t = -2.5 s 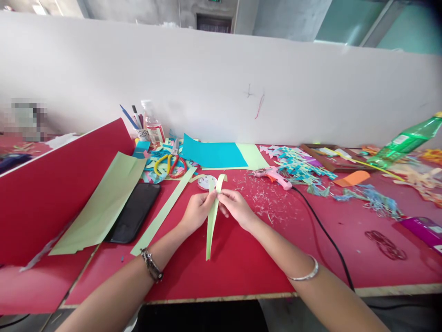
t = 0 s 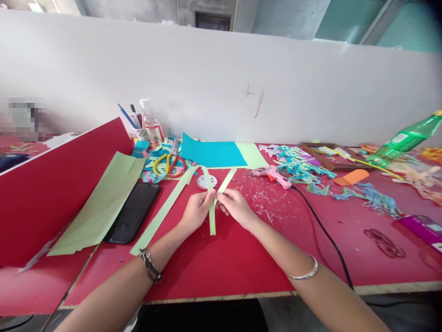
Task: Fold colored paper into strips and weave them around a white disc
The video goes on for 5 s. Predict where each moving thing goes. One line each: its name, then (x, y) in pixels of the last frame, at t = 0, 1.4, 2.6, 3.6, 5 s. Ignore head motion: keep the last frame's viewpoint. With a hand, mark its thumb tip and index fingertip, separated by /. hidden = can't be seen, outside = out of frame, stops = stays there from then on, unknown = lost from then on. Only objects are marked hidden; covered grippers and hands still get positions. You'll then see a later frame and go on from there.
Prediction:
narrow light green paper strip: (210, 191) (212, 185) (210, 178) (207, 174) (202, 169)
narrow light green paper strip: (222, 189) (224, 183) (230, 177) (228, 172) (231, 175)

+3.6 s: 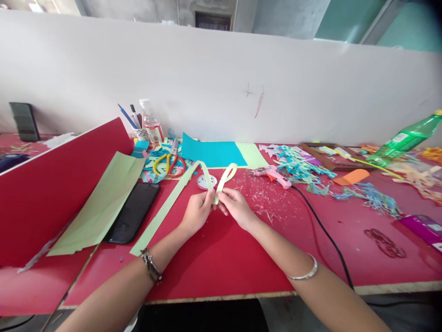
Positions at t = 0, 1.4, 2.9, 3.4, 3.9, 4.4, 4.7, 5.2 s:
narrow light green paper strip: (207, 174) (203, 169) (227, 218) (228, 182) (226, 195) stops
narrow light green paper strip: (228, 172) (232, 175) (233, 227) (234, 192) (233, 198) stops
wide light green paper strip: (165, 209) (165, 209) (168, 201) (164, 206) (176, 209) (174, 213) (168, 215) (220, 248)
left hand: (214, 190)/(216, 210) (209, 187)/(209, 205) (176, 222)/(176, 207) (164, 219)/(158, 216) (159, 226)/(164, 222) (158, 235)/(159, 230) (160, 232)/(159, 213) (215, 249)/(214, 246)
right hand: (216, 193)/(217, 203) (220, 192)/(223, 203) (220, 194)/(222, 190) (219, 171)/(223, 170) (220, 199)/(215, 193) (195, 196)/(179, 193) (189, 199)/(188, 204) (232, 246)/(227, 249)

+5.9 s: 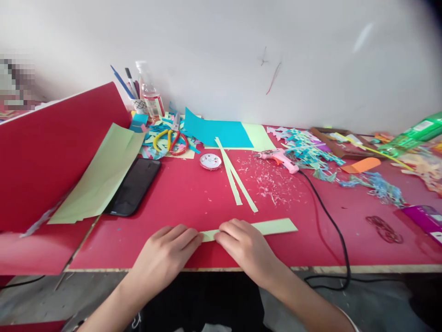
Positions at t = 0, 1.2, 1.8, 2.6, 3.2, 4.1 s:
wide light green paper strip: (218, 234) (223, 226) (220, 226) (223, 226) (234, 224) (236, 223)
left hand: (196, 243)/(201, 239) (196, 229)/(194, 232) (194, 227)/(191, 232) (175, 232)/(183, 231) (218, 273)/(215, 231) (221, 272)/(216, 228)
right hand: (222, 238)/(219, 241) (219, 226)/(222, 230) (219, 223)/(225, 229) (220, 223)/(225, 228) (234, 225)/(237, 228) (245, 219)/(251, 222)

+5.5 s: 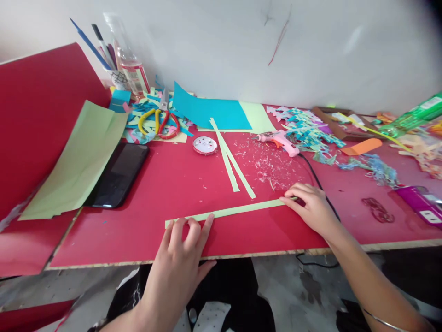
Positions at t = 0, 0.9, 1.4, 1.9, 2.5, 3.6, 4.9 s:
wide light green paper strip: (236, 210) (228, 207) (228, 207) (226, 214) (229, 232) (217, 212) (233, 208)
left hand: (208, 253)/(210, 217) (208, 256)/(205, 215) (184, 257)/(183, 224) (185, 256)/(186, 232) (199, 242)/(200, 238) (158, 223)/(150, 234) (152, 200)/(158, 183)
right hand: (283, 197)/(286, 203) (221, 251)/(216, 212) (256, 227)/(250, 202) (269, 215)/(268, 195) (219, 233)/(221, 244) (286, 182)/(278, 183) (248, 205)/(250, 216)

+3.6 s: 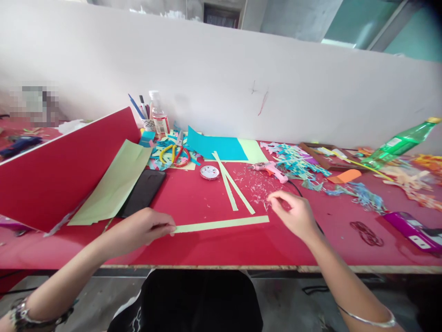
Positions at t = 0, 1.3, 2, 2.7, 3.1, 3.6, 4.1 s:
wide light green paper strip: (220, 224) (232, 220) (225, 227) (211, 229) (208, 224) (217, 223) (222, 222)
left hand: (175, 229)/(167, 240) (174, 209)/(178, 198) (198, 229)/(192, 249) (204, 228)/(195, 236) (193, 220)/(185, 230) (200, 221)/(199, 208) (203, 228)/(195, 246)
right hand: (274, 201)/(268, 203) (243, 217)/(245, 227) (254, 223)/(254, 230) (215, 230)/(218, 235) (223, 227)/(230, 237) (238, 223)/(240, 231) (251, 219)/(253, 227)

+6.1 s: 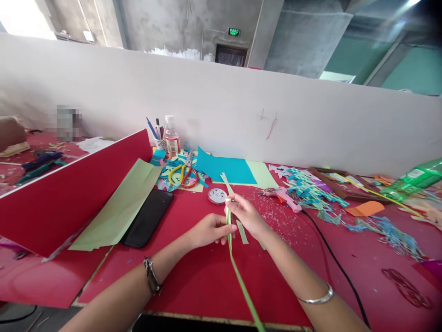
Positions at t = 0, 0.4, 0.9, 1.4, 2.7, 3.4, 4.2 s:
wide light green paper strip: (231, 256) (232, 259) (229, 262) (219, 268) (217, 265) (213, 265) (218, 265)
left hand: (237, 227)/(232, 239) (238, 229)/(232, 244) (225, 209)/(225, 224) (225, 208)/(220, 222) (226, 209)/(230, 226) (225, 208)/(227, 225) (226, 208)/(228, 229)
right hand: (227, 201)/(226, 206) (229, 205)/(230, 213) (227, 210)/(228, 219) (224, 212)/(228, 226) (225, 209)/(226, 218) stops

